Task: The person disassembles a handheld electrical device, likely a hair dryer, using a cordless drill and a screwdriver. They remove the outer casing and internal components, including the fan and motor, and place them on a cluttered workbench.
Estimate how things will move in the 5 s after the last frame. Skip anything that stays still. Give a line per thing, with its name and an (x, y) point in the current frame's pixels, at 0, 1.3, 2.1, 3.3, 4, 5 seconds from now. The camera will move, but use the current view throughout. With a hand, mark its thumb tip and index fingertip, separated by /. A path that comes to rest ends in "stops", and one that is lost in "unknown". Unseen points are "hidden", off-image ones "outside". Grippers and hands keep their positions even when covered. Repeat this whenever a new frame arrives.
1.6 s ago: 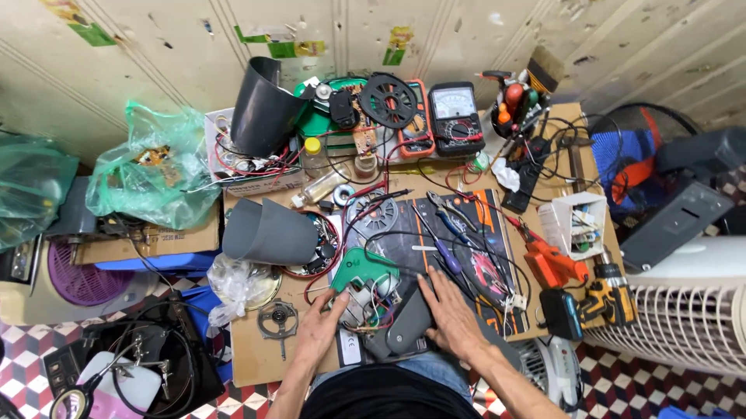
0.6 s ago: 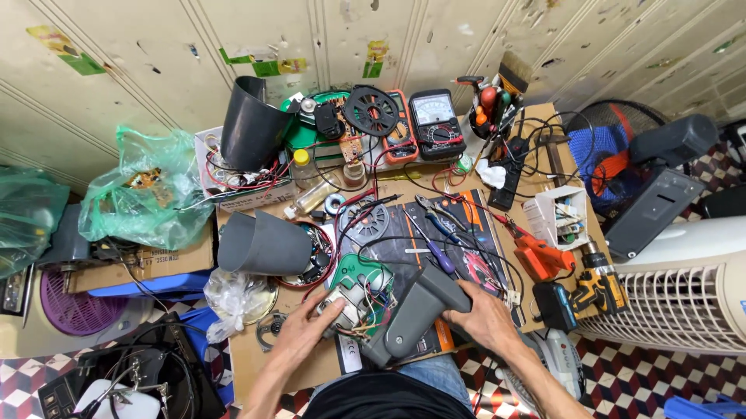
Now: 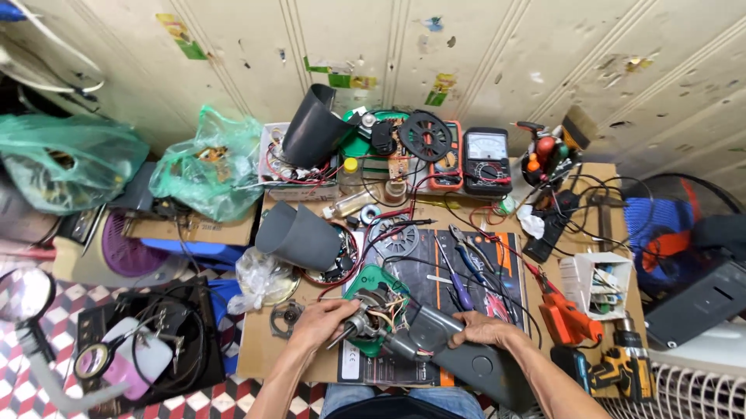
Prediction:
fan motor on dark gray plastic stand: (425, 338) (420, 319) (429, 325) (426, 318) (439, 320) (428, 330)
gray cup-shaped motor cover with green label: (297, 237) (293, 237) (423, 217) (458, 200) (458, 200) (478, 204)
light gray vented motor plate: (395, 236) (395, 236) hidden (400, 248) (407, 251) (407, 251)
left hand: (355, 303)/(354, 309) (308, 259)/(250, 260) (416, 245)/(409, 235) (418, 252)/(403, 246) (359, 287)/(353, 294) (359, 310)/(349, 307)
right hand: (451, 346)/(445, 334) (435, 326)/(432, 289) (428, 336)/(425, 301) (429, 336)/(428, 304) (418, 342)/(421, 306) (485, 238)/(486, 225)

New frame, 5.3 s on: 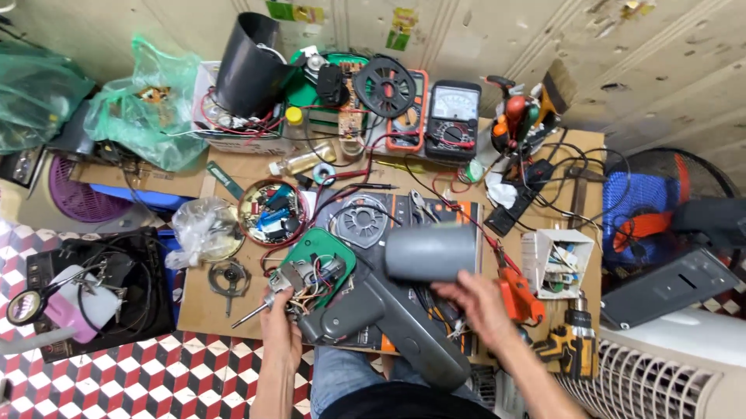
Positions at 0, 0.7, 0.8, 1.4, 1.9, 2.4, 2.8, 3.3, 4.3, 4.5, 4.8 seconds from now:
fan motor on dark gray plastic stand: (364, 308) (364, 309) (363, 309) (363, 314) (363, 314) (358, 316) (351, 311) (351, 297) (347, 312) (350, 316) (350, 317)
gray cup-shaped motor cover with green label: (430, 253) (433, 284) (433, 284) (433, 284) (433, 284) (453, 188) (464, 197) stops
light gray vented motor plate: (359, 222) (359, 222) (359, 222) (359, 222) (359, 222) (359, 222) (359, 222) (355, 222) (289, 280) (321, 268) (324, 265)
left hand: (289, 289)/(282, 279) (286, 296)/(286, 283) (286, 298)/(286, 283) (276, 294)/(292, 287) (274, 295)/(292, 295) (273, 300)/(284, 297) (272, 298)/(280, 294) (283, 296)/(282, 300) (316, 277)/(297, 259) (305, 286)/(279, 258) (275, 278)/(290, 257)
right hand: (459, 273)/(445, 276) (430, 323)/(423, 326) (430, 325)/(423, 326) (430, 329)/(431, 330) (436, 320)/(436, 318) (469, 225)/(475, 214) (387, 243)/(384, 230) (370, 249)/(359, 218) (339, 280)/(302, 265) (354, 271)/(324, 260) (363, 269)/(332, 259)

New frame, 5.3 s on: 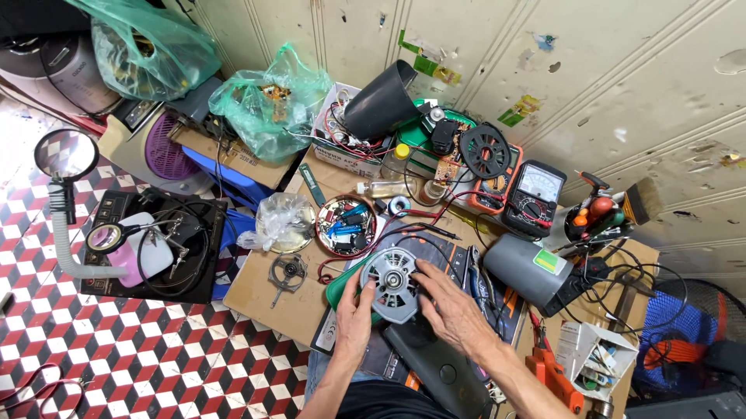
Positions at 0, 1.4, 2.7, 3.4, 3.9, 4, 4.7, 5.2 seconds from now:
fan motor on dark gray plastic stand: (414, 343) (422, 339) (414, 334) (412, 338) (419, 340) (419, 339) (416, 337) (425, 333)
light gray vented motor plate: (393, 284) (398, 287) (408, 289) (414, 298) (417, 300) (419, 298) (410, 301) (405, 305)
crumpled clear plastic bag: (280, 222) (280, 222) (280, 222) (249, 225) (244, 276) (246, 275) (286, 216) (287, 219)
left hand: (371, 283)/(367, 266) (406, 310)/(379, 265) (299, 242)/(261, 213) (241, 226)/(246, 220) (233, 274)/(243, 265) (235, 276)/(246, 269) (277, 214)/(281, 203) (352, 245)/(352, 208)
right hand: (423, 301)/(416, 275) (430, 292)/(433, 267) (415, 326)/(429, 309) (417, 328)/(438, 310) (421, 331)/(442, 311) (422, 331)/(443, 310) (415, 327)/(433, 311) (414, 327)/(432, 312)

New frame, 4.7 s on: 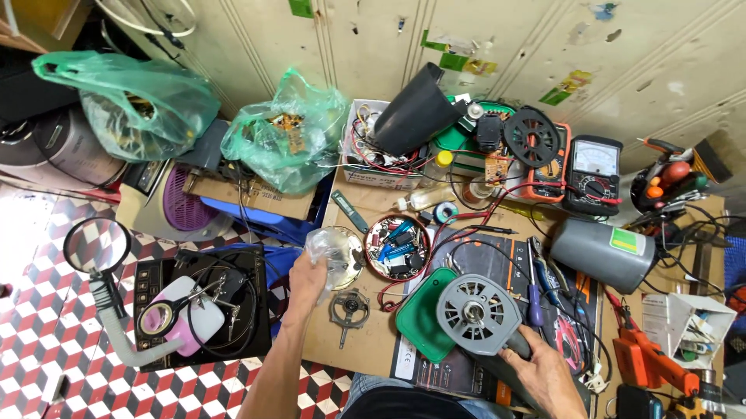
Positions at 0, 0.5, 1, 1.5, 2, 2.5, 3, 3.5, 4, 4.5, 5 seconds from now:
fan motor on dark gray plastic stand: (501, 358) (511, 354) (513, 349) stops
small teal-blue tool: (399, 251) (399, 251) (399, 251) (399, 251) (403, 242) (389, 231) (402, 226) stops
left hand: (320, 256)/(320, 242) (405, 270)/(397, 231) (387, 246)/(387, 230) (399, 257)/(412, 237) (394, 245)/(400, 233) (388, 242)/(380, 235) (391, 241)/(381, 232) (404, 250)/(401, 240) stops

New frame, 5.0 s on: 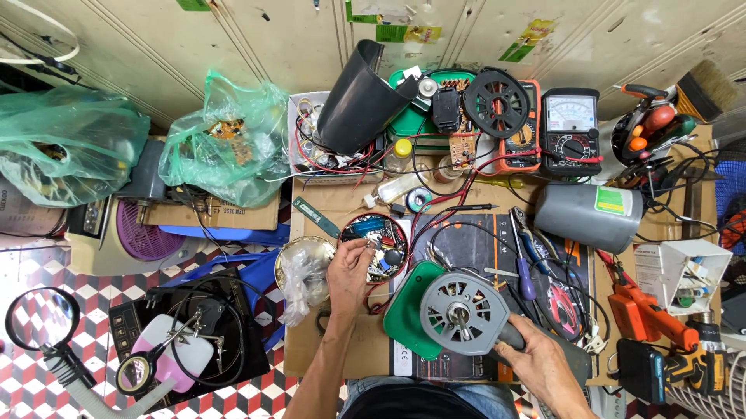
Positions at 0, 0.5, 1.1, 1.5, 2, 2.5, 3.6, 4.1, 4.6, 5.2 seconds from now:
left hand: (370, 252)/(366, 245) (383, 259)/(384, 238) (364, 273)/(363, 264) (366, 269)/(367, 250) (364, 265)/(367, 244) (367, 263)/(365, 264) (387, 271)/(398, 267) (380, 267)/(385, 262) (378, 263)/(389, 256) (382, 279)/(391, 263)

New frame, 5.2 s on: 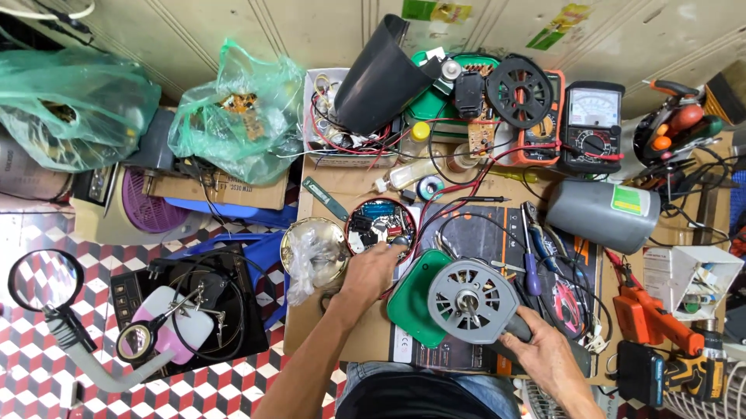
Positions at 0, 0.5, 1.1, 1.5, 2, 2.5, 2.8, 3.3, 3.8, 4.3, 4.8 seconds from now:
left hand: (389, 262)/(399, 247) (365, 251)/(376, 228) (381, 262)/(395, 238) (375, 263)/(374, 263) (386, 252)/(404, 227) (391, 239)/(391, 214) (390, 245)/(390, 208) (385, 259)/(384, 242) (392, 250)/(401, 224) (389, 268)/(396, 260) (382, 262)/(383, 246)

